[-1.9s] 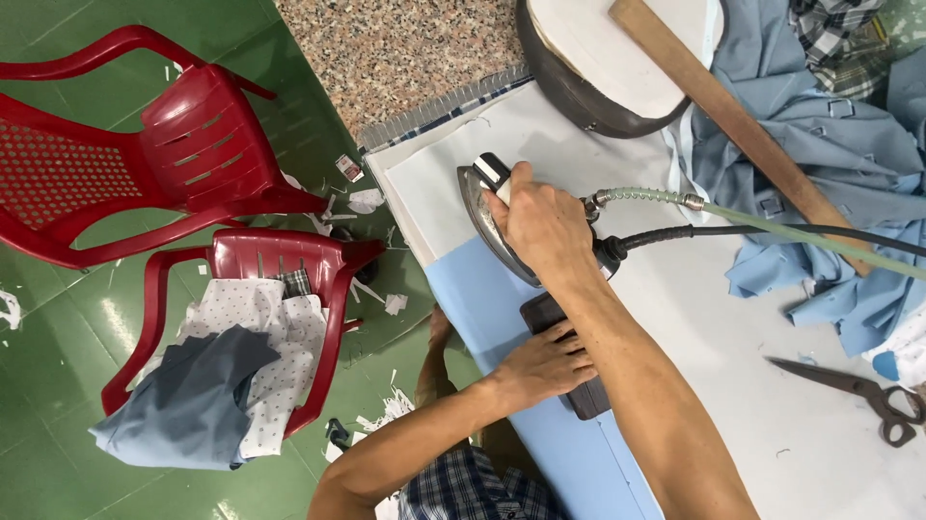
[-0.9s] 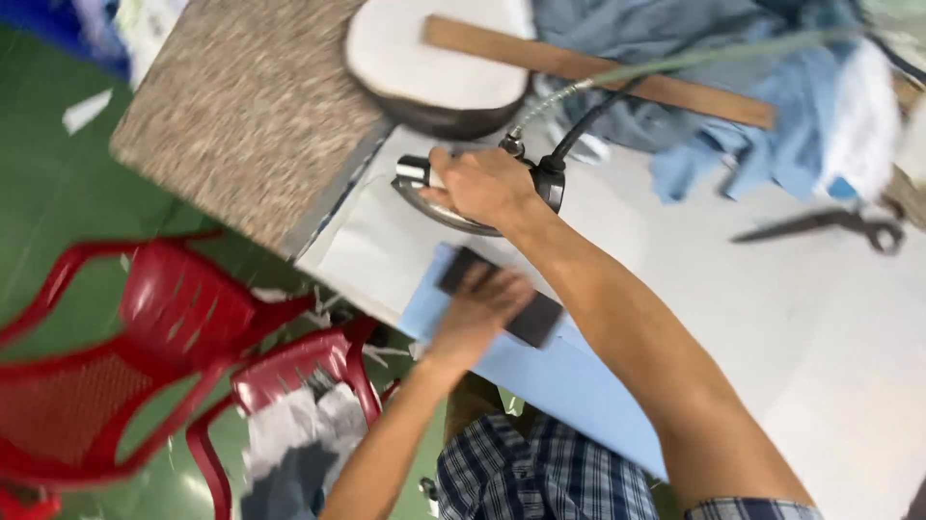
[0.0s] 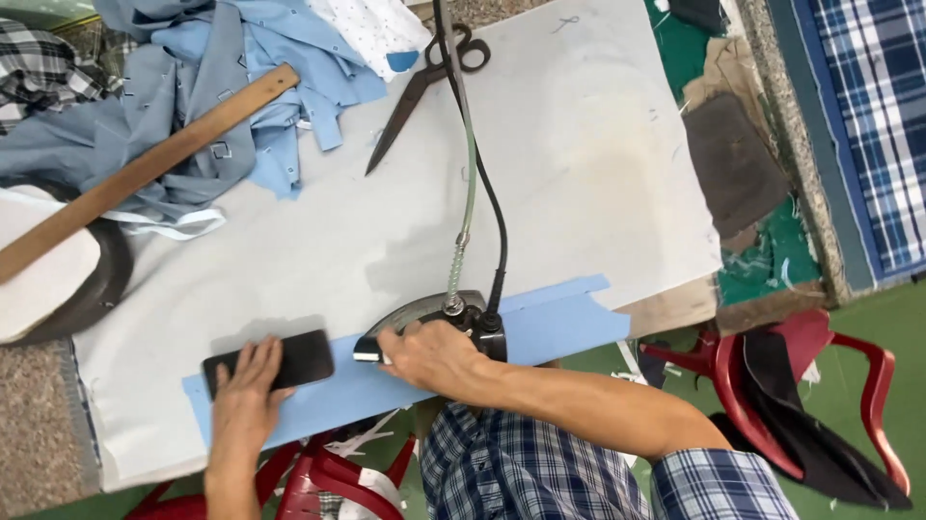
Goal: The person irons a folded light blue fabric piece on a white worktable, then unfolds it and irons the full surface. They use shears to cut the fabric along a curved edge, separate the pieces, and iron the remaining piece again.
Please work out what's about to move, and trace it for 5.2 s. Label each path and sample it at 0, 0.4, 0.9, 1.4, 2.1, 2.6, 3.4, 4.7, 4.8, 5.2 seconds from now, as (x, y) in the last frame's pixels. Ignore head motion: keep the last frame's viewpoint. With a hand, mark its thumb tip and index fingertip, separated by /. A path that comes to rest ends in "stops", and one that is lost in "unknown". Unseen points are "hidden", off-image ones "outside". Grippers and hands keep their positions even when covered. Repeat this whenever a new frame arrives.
steam iron: (431, 332) (571, 283) (619, 265) (511, 294) (393, 333) (404, 329) (665, 241) (742, 159) stops
dark rectangular pressing block: (269, 364) (433, 322) (479, 310) (296, 358) (181, 393) (238, 377) (557, 298) (599, 136) (587, 118) (573, 109)
left hand: (291, 393)/(277, 340) (446, 347)/(438, 298) (493, 339)/(488, 283) (324, 381)/(310, 326) (219, 405)/(200, 353) (269, 394)/(257, 339) (572, 321)/(557, 269) (557, 293)/(521, 270) (554, 297)/(516, 273) (494, 318)/(455, 288)
right hand: (382, 370)/(393, 331) (537, 312)/(544, 285) (588, 300)/(599, 270) (470, 340)/(481, 311) (326, 391)/(349, 353) (350, 381)/(367, 349) (653, 246)/(664, 232) (574, 175)/(571, 137) (561, 157)/(559, 118) (534, 300)/(521, 258)

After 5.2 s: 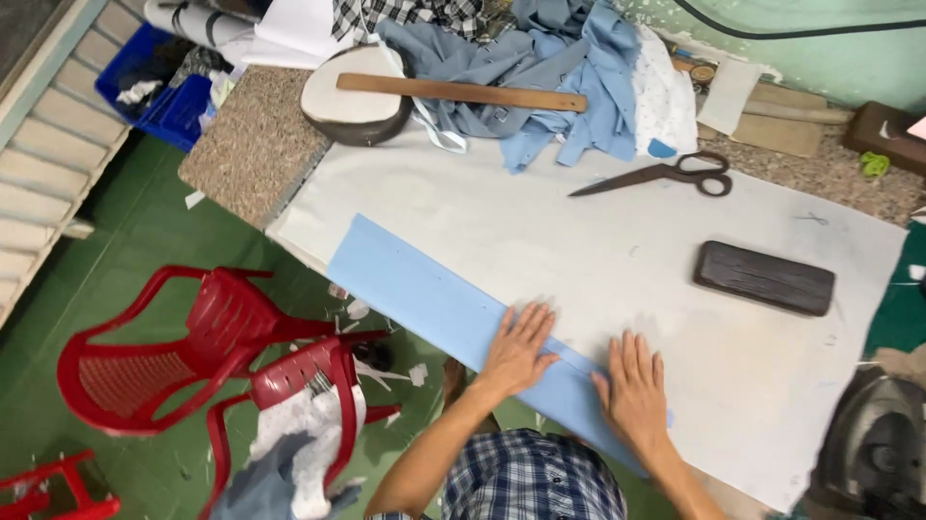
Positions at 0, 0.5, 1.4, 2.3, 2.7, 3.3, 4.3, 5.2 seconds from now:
light blue patterned fabric panel: (470, 329) (470, 329) (486, 338) (543, 175) (563, 215) (544, 271) (530, 276) (530, 276)
left hand: (560, 354)/(553, 312) (360, 235)/(355, 211) (377, 243)/(373, 240) (369, 65)/(375, 57) (389, 194)/(393, 174) (384, 263)/(384, 240) (523, 313)/(520, 275) (491, 244)/(488, 221)
right hand: (597, 376)/(617, 338) (567, 378)/(585, 350) (592, 377)/(604, 368) (822, 300)/(813, 288) (708, 348)/(709, 339) (635, 403)/(644, 390) (553, 326)/(572, 303) (557, 304)/(576, 286)

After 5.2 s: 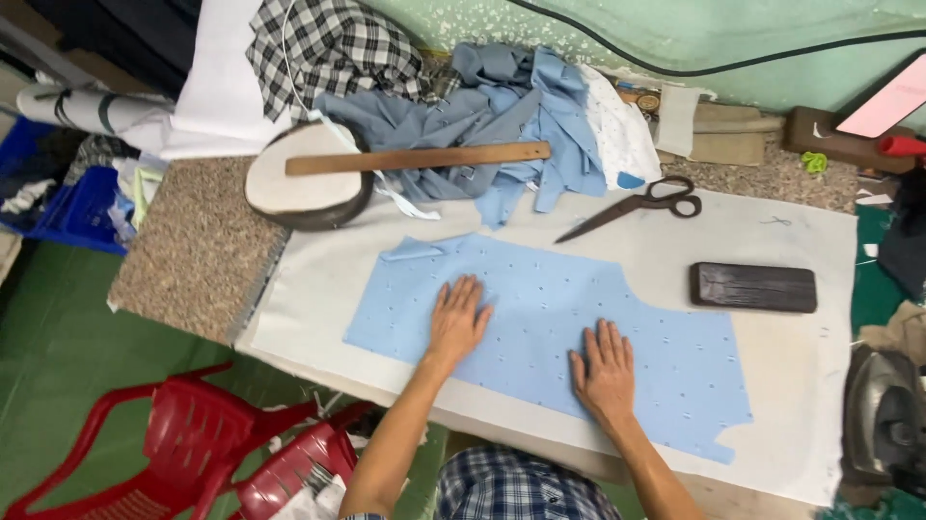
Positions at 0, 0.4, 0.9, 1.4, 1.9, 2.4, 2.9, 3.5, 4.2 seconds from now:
steam iron: (886, 419) (886, 419) (886, 419) (886, 419) (878, 429) (796, 407) (459, 313) (423, 226) (505, 307)
dark rectangular pressing block: (752, 287) (752, 287) (752, 287) (752, 287) (745, 358) (502, 330) (354, 297) (344, 291) (391, 292)
left hand: (491, 307)/(482, 283) (479, 292)/(467, 259) (490, 309)/(480, 270) (691, 328)/(697, 285) (730, 388)/(749, 350) (518, 350)/(504, 315) (376, 301)/(355, 285) (369, 296)/(346, 279) (407, 308)/(402, 283)
right hand: (572, 353)/(585, 331) (567, 351)/(581, 329) (568, 355)/(587, 325) (831, 447)/(857, 433) (910, 447)/outside (793, 394)/(807, 371) (414, 314)/(436, 300) (382, 216)/(409, 209) (468, 278)/(493, 283)

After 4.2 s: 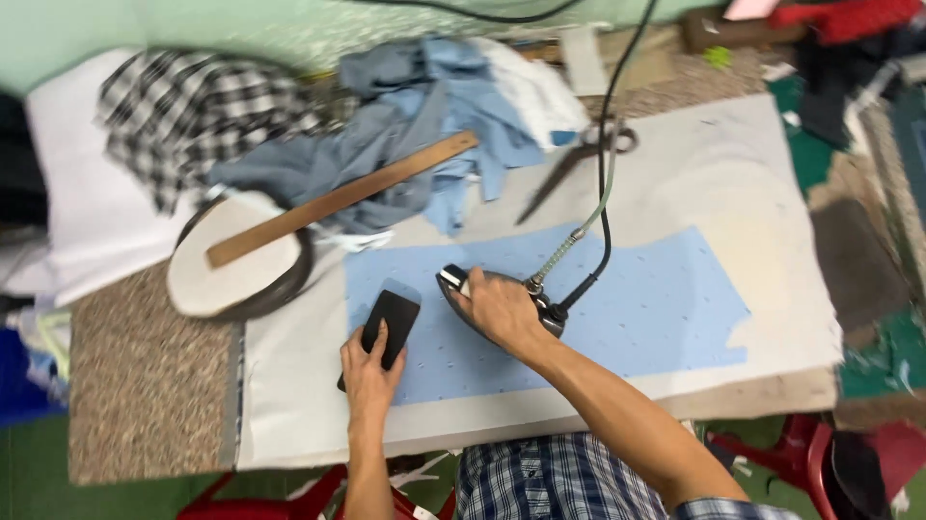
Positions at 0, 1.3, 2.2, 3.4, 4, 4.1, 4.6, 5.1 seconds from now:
steam iron: (499, 306) (759, 255) (428, 275) (693, 273) (768, 252) (761, 248) (564, 355) (583, 371)
dark rectangular pressing block: (380, 339) (632, 300) (368, 340) (501, 296) (592, 326) (553, 332) (401, 380) (448, 389)
left hand: (403, 348)/(387, 325) (634, 271)/(618, 239) (392, 328)/(355, 318) (516, 310)/(508, 275) (603, 354)/(614, 309) (564, 361)/(570, 313) (411, 407)/(409, 354) (454, 413)/(463, 361)
right hand: (454, 295)/(479, 289) (737, 236)/(752, 235) (393, 286)/(397, 263) (671, 240)/(689, 249) (749, 223)/(768, 227) (734, 228)/(754, 229) (537, 394)/(543, 367) (552, 415)/(564, 388)

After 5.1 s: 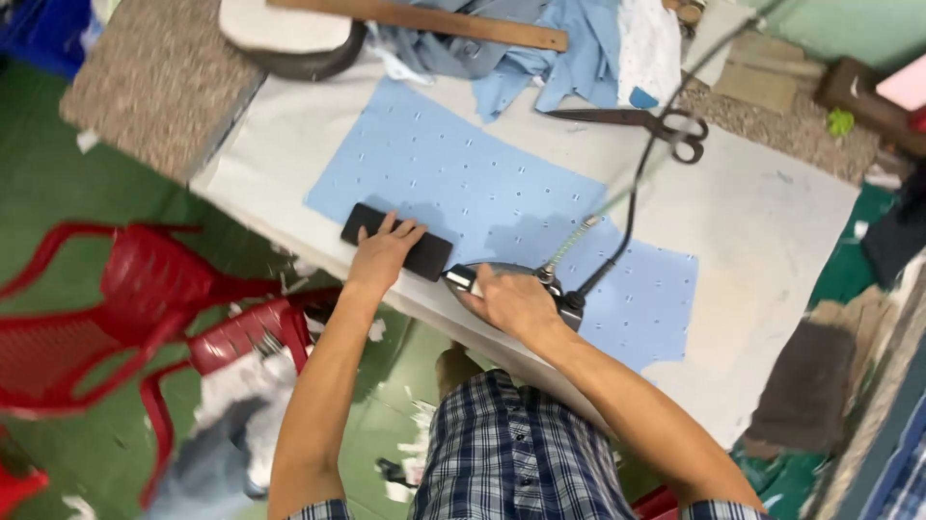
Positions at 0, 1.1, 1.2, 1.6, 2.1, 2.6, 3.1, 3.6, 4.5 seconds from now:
steam iron: (514, 296) (653, 384) (652, 383) (587, 343) (573, 310) (655, 345) (775, 397) (803, 384) (832, 339)
dark rectangular pressing block: (396, 241) (523, 305) (523, 305) (423, 240) (370, 177) (517, 275) (664, 324) (746, 335) (743, 341)
left hand: (388, 263)/(425, 230) (525, 331)/(558, 300) (521, 330)/(556, 299) (415, 263)/(454, 230) (376, 206)/(393, 161) (521, 315)/(553, 276) (681, 362)/(694, 322) (781, 377)/(768, 324) (561, 308)/(528, 275)
right hand: (461, 302)/(487, 293) (632, 401)/(653, 384) (631, 400)/(651, 382) (559, 336)/(582, 329) (562, 267)/(577, 286) (679, 311)/(690, 329) (832, 375)/(836, 390) (810, 426)/(874, 414) (663, 137)/(652, 115)

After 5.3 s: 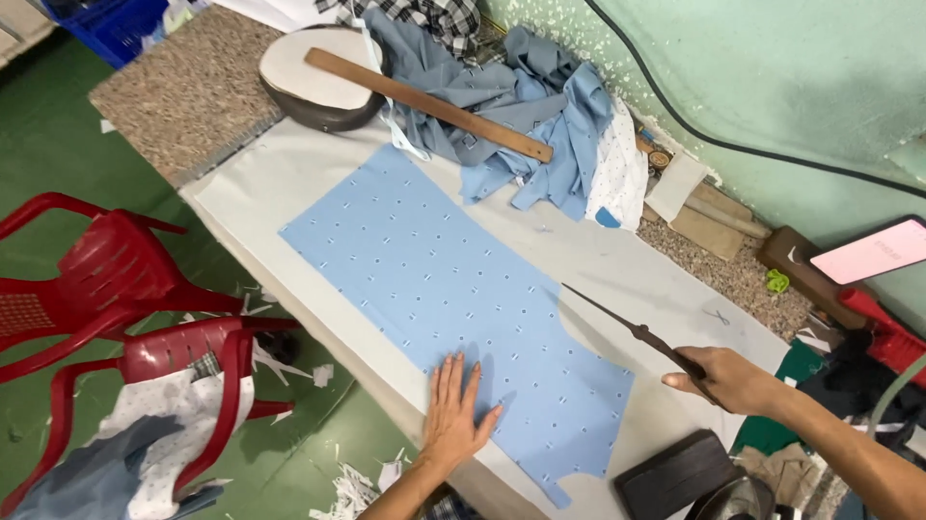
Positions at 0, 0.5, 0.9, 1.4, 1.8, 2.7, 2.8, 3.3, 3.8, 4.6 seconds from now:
large tailor's shears: (644, 335) (657, 330) (626, 315) (602, 304) (603, 310) (566, 289) (565, 289) (546, 272) (503, 240) (475, 218)
left hand: (498, 409)/(476, 364) (443, 276)/(420, 239) (451, 264)/(434, 228) (453, 266)/(434, 233) (454, 265)/(434, 233) (520, 310)/(499, 275) (521, 309)/(499, 275) unknown
right hand: (663, 378)/(697, 383) (688, 364)/(684, 374) (660, 348)/(644, 361) (626, 329)/(636, 348) (627, 344)/(634, 355) (586, 323)/(595, 337) (586, 320)/(595, 338) (563, 304)/(579, 321) (516, 265)/(537, 290) (483, 241)/(506, 267)

